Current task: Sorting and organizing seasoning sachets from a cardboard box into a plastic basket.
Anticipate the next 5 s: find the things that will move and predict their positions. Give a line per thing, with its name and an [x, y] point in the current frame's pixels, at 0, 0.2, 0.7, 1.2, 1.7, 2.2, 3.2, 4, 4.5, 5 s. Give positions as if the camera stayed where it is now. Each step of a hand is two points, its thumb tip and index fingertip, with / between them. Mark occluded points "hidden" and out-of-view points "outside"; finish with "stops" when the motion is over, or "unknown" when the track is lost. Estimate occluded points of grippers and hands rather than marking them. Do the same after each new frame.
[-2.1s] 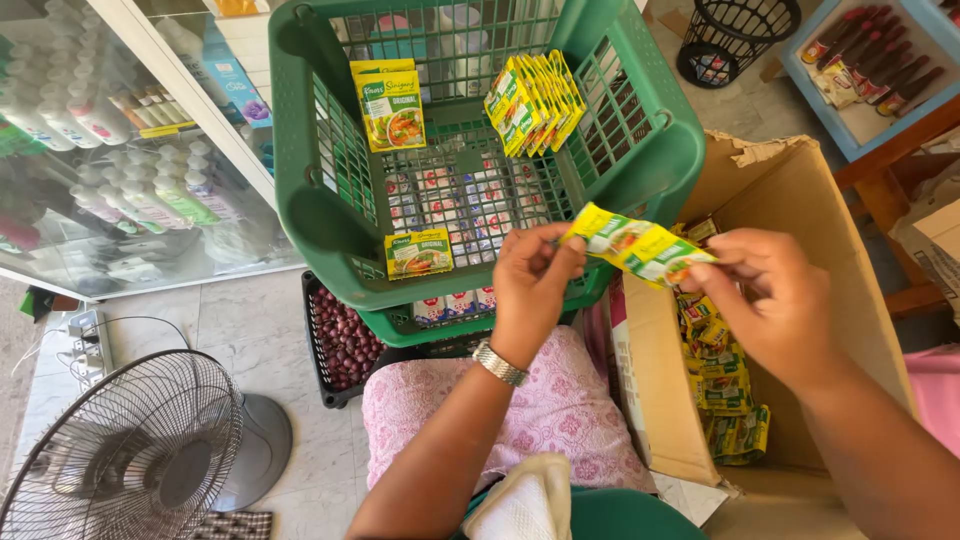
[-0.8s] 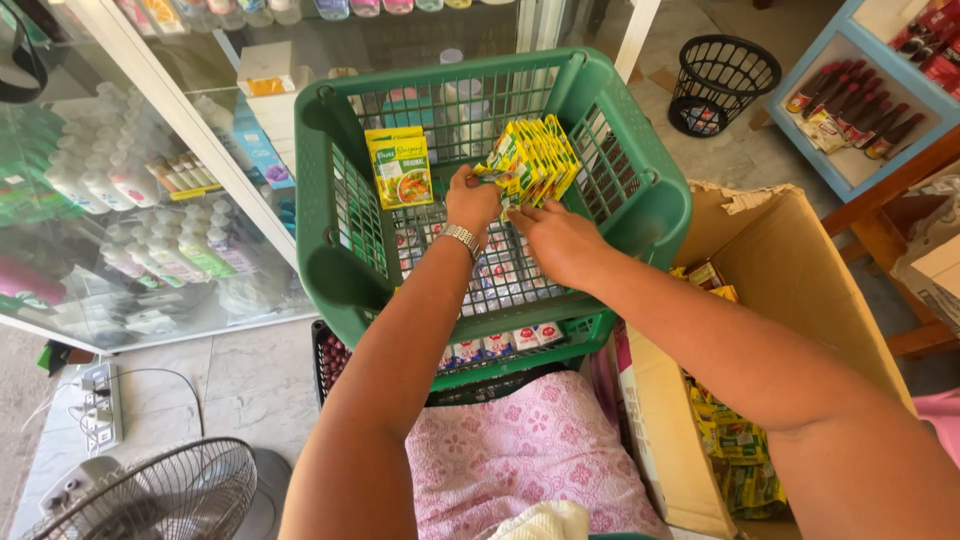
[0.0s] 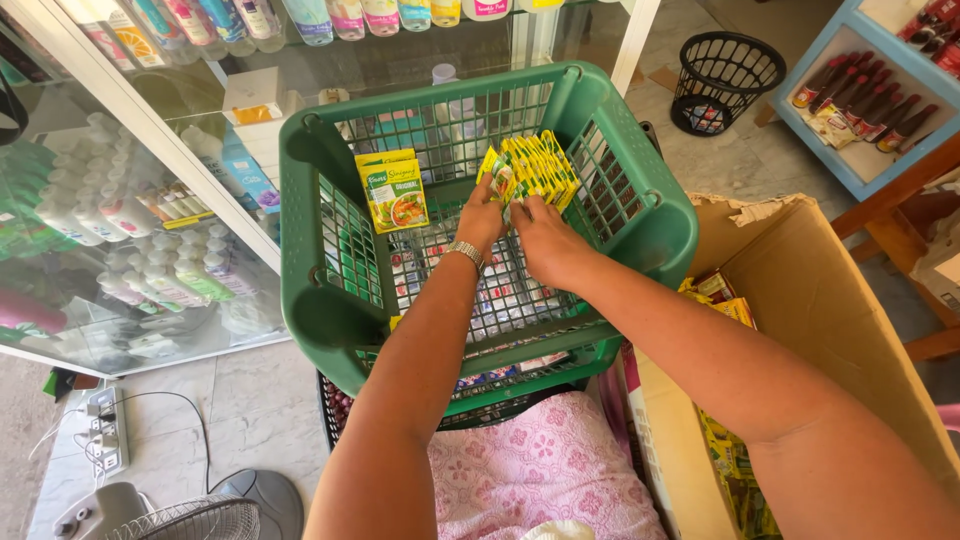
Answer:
yellow Knorr Sinigang sachet strip: hidden hidden hidden hidden hidden hidden hidden hidden [692, 347] [727, 362]
left hand: [499, 202]/[489, 175] [497, 196]/[489, 174] [508, 192]/[494, 164] [507, 191]/[485, 179] [641, 296]/[687, 272] [769, 380]/[771, 370] [719, 402]/[709, 378] [714, 401]/[707, 373] [705, 388]/[709, 331] [708, 371]/[709, 365]
right hand: [536, 252]/[515, 204] [529, 246]/[515, 200] [511, 253]/[508, 202] [541, 274]/[521, 241] [739, 318]/[718, 285] [800, 312]/[782, 308] [713, 488]/[712, 465] [682, 413]/[680, 405] [711, 354]/[700, 337] [733, 373]/[718, 357]

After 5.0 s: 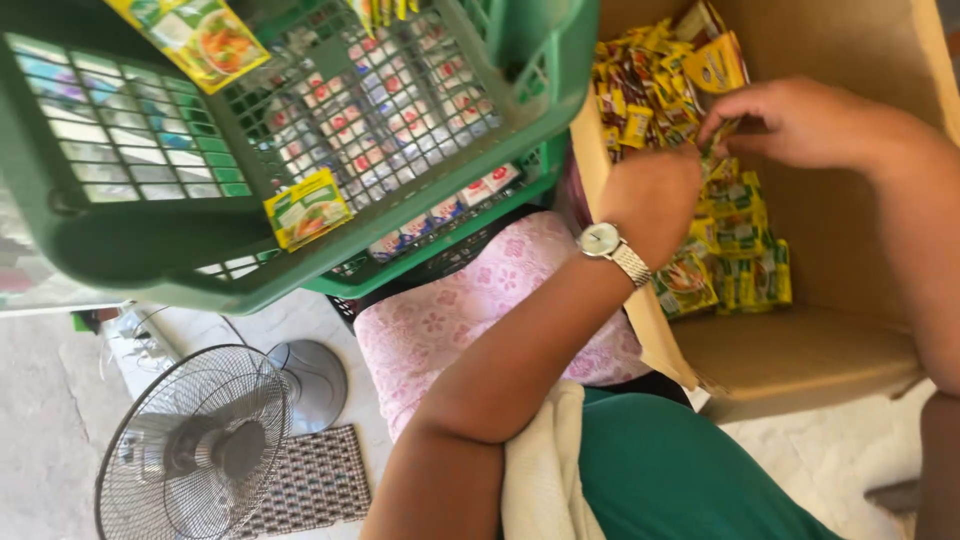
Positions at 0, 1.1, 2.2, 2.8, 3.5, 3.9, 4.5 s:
yellow Knorr Sinigang sachet strip: [711, 150] [727, 164] [722, 89] [754, 70] [766, 93] [749, 104] [710, 110]
left hand: [681, 173]/[684, 163] [715, 157]/[723, 135] [707, 136]/[694, 62] [721, 126]/[703, 101] [742, 157]/[726, 111] [733, 150]/[734, 112] [701, 117]/[689, 73]
right hand: [723, 159]/[704, 142] [743, 135]/[694, 97] [769, 74]/[746, 69] [767, 77]/[748, 44] outside [771, 46]/[756, 8] [751, 90]/[734, 67]

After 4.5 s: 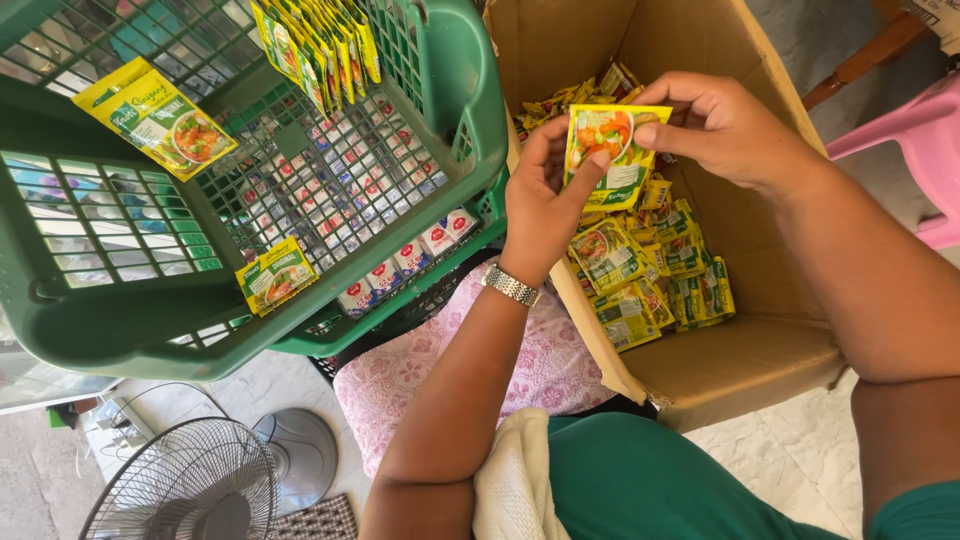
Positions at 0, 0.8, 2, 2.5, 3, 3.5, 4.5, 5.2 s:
yellow Knorr Sinigang sachet strip: [612, 153] [619, 149] [624, 128] [602, 157] [375, 239] [231, 238] [188, 125] [184, 112]
left hand: [603, 159]/[590, 126] [610, 155]/[601, 126] [598, 154]/[591, 124] [564, 200]/[551, 154] [377, 263]/[366, 241] [247, 250]/[243, 237] [240, 139]/[184, 141] [229, 126]/[178, 145]
right hand: [641, 135]/[627, 118] [659, 127]/[644, 93] [657, 150]/[633, 116] [669, 149]/[652, 134] [473, 213]/[471, 201] [319, 207]/[330, 200] [243, 110]/[245, 101] [234, 97]/[238, 92]

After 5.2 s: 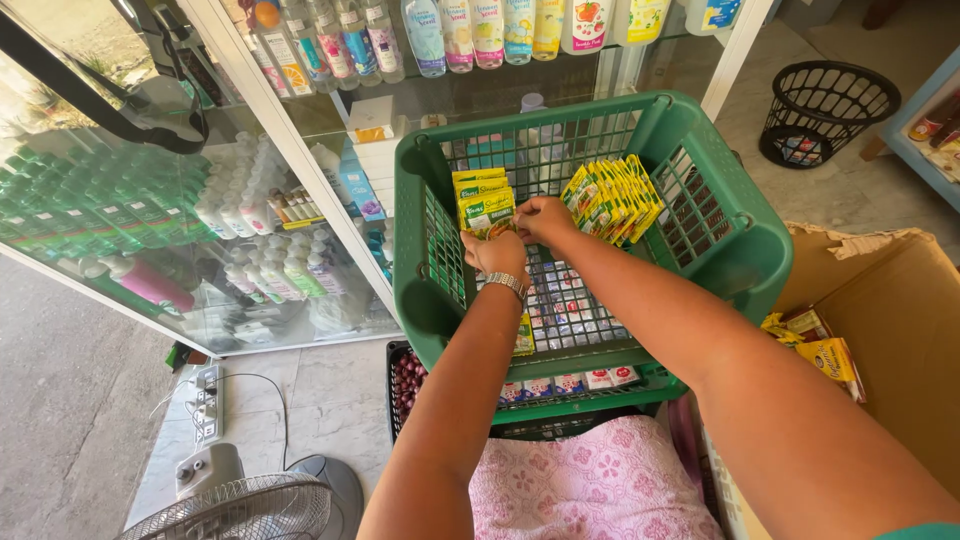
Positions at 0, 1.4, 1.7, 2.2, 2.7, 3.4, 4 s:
left hand: [506, 234]/[459, 230] [546, 242]/[528, 219] [669, 316]/[677, 276] [841, 417]/[875, 409] [779, 432]/[778, 431] [793, 434]/[787, 416] [825, 434]/[820, 405]
right hand: [513, 218]/[515, 215] [570, 222]/[569, 198] [729, 297]/[711, 271] [871, 389]/[846, 368] [783, 456]/[768, 432] [728, 457]/[723, 431] [852, 408]/[841, 393]

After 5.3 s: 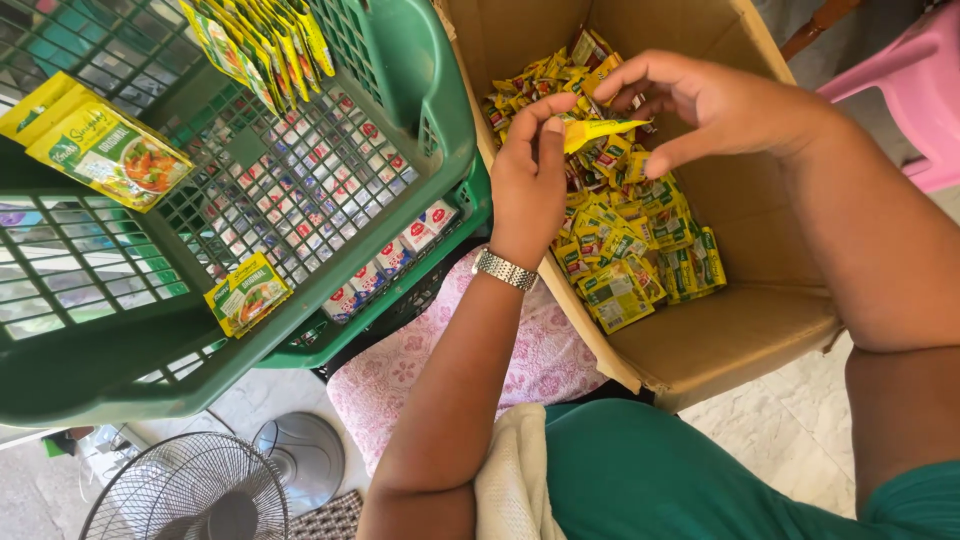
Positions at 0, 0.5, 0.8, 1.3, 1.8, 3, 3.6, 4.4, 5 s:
yellow Knorr Sinigang sachet strip: [597, 135] [618, 147] [624, 135] [608, 106] [612, 89] [634, 98] [628, 91] [604, 125] [620, 68]
left hand: [557, 120]/[559, 93] [606, 135]/[586, 123] [593, 124]/[597, 140] [595, 132]/[588, 107] [605, 145]/[597, 114] [626, 181]/[576, 77] [614, 142]/[595, 130] [589, 120]/[584, 116] [600, 156]/[575, 121]
right hand: [641, 174]/[604, 99] [637, 102]/[642, 98] [639, 100]/[654, 96] [643, 120]/[632, 101] [636, 120]/[618, 95] [657, 51]/[638, 44] [645, 96]/[625, 70] [638, 123]/[610, 90] [656, 58]/[634, 50]

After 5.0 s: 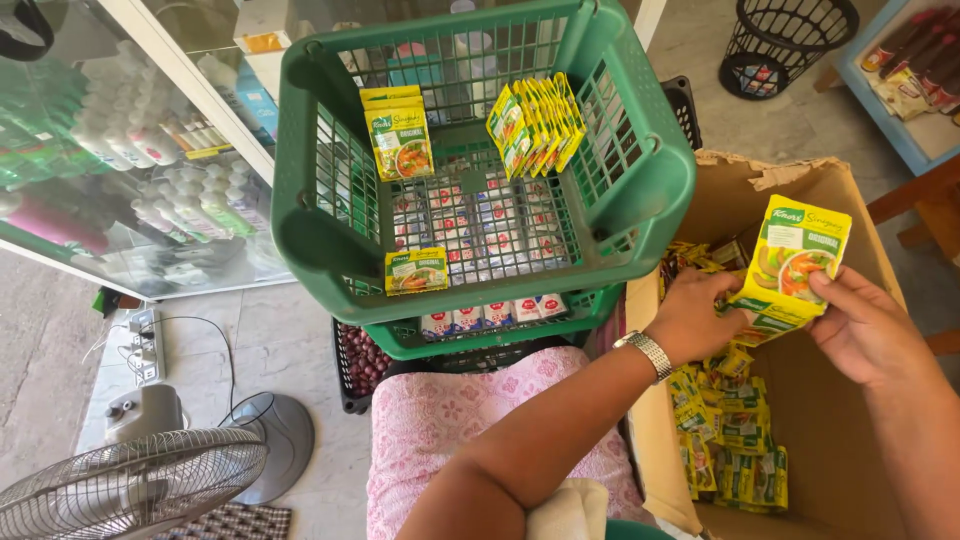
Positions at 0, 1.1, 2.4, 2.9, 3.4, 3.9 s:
yellow Knorr Sinigang sachet strip: [789, 267] [774, 272] [769, 305] [758, 302] [783, 268] [787, 273]
left hand: [745, 318]/[735, 284] [759, 319]/[741, 290] [752, 293]/[738, 274] [743, 281]/[740, 281] [750, 301]/[736, 254] [728, 308]/[729, 273]
right hand: [822, 274]/[801, 262] [798, 280]/[784, 266] [819, 287]/[815, 290] [787, 305]/[789, 285] [811, 284]/[806, 268] [818, 313]/[806, 280]

